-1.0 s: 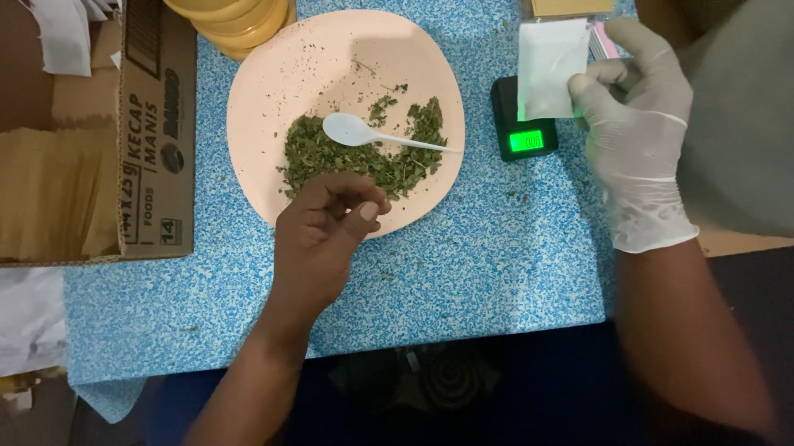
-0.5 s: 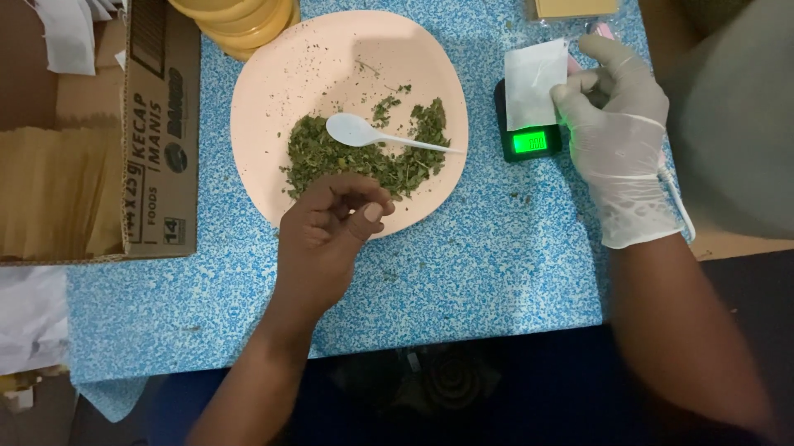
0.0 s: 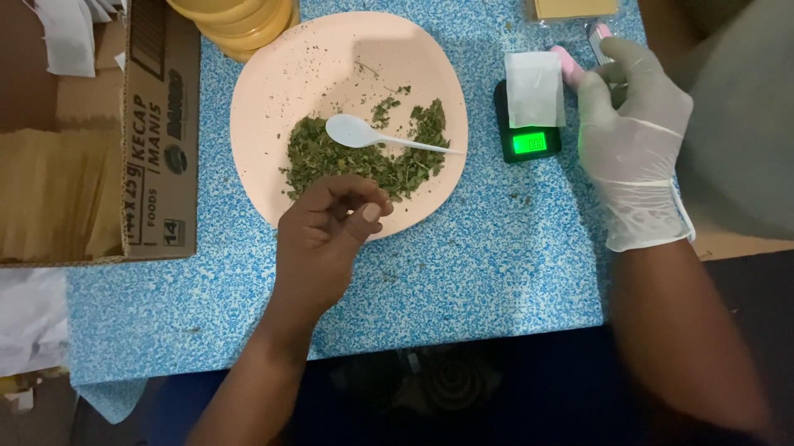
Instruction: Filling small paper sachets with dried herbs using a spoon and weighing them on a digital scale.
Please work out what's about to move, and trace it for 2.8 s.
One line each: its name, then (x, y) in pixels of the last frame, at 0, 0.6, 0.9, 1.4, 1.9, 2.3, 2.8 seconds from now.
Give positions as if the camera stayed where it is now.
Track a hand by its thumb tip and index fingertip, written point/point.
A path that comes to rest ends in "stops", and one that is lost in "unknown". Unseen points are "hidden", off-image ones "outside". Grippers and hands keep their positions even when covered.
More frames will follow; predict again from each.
right hand: (572, 60)/(597, 37) (621, 58)/(634, 30) (619, 57)/(631, 31) (618, 57)/(633, 30) (611, 55)/(617, 42) (572, 89)/(580, 60) (566, 85)/(576, 50)

